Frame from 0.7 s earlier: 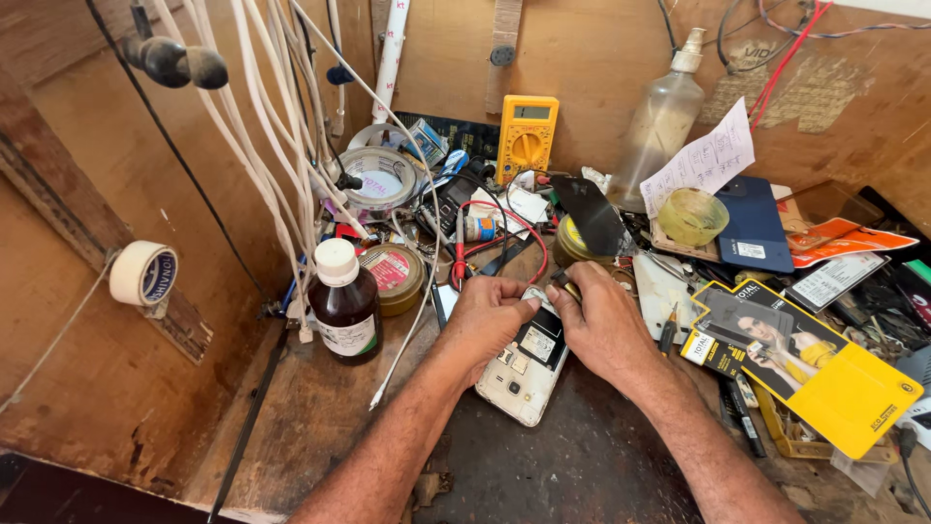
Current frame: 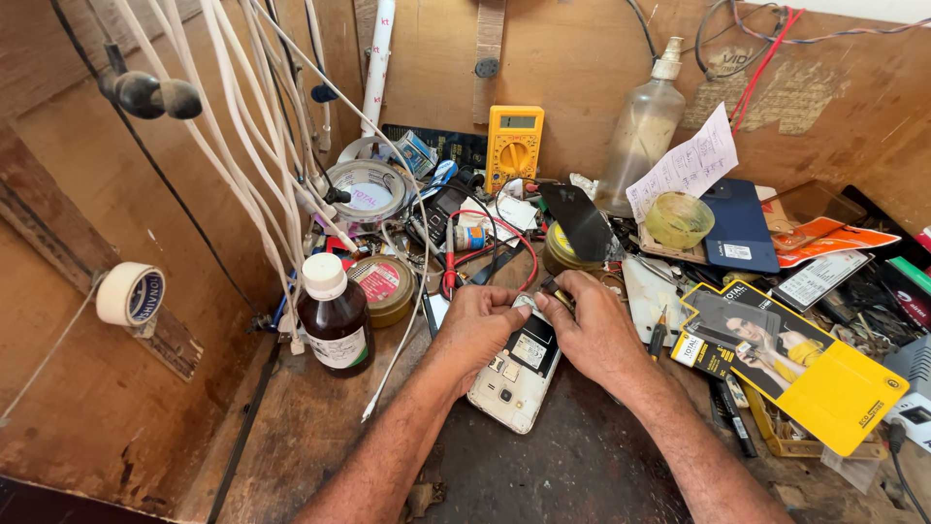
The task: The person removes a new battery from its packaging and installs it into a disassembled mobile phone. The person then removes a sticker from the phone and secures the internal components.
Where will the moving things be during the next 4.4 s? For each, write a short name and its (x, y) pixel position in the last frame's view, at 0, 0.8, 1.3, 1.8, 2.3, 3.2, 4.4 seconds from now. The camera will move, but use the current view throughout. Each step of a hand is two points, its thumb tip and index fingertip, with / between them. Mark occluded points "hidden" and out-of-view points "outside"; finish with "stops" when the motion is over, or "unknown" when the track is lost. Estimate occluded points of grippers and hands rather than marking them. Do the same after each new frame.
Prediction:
small yellow-green screwdriver with black cap: (560, 297) (561, 296) (594, 276) (643, 256) (617, 274) (599, 289) (591, 291)
right hand: (540, 299)/(557, 287) (541, 299)/(557, 288) (577, 278)/(576, 278) (636, 250)/(615, 239) (607, 272)/(611, 247) (591, 288)/(614, 249) (581, 289)/(604, 253)

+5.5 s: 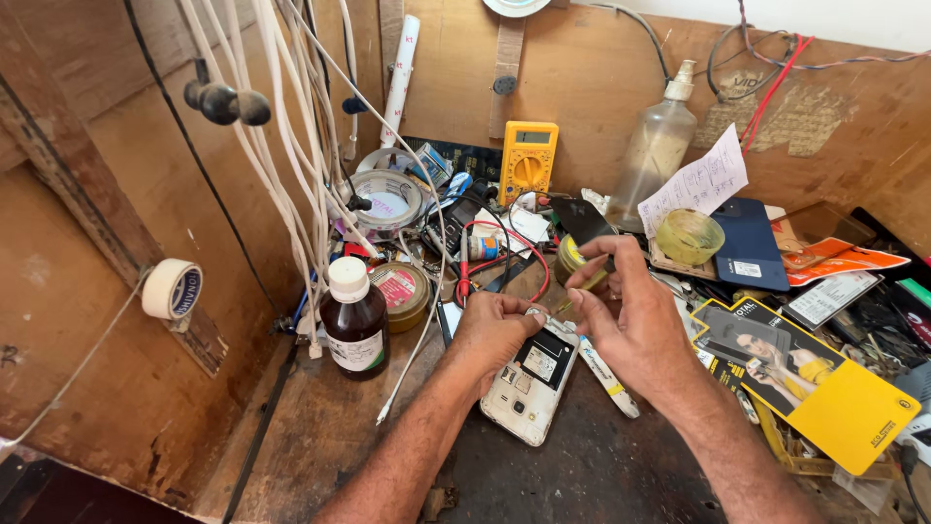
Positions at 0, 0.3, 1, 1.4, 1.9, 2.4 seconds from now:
right hand: (571, 291)/(584, 255) (570, 291)/(588, 254) (565, 289)/(586, 252) (568, 290)/(598, 257) (565, 290)/(597, 266) (576, 303)/(588, 286)

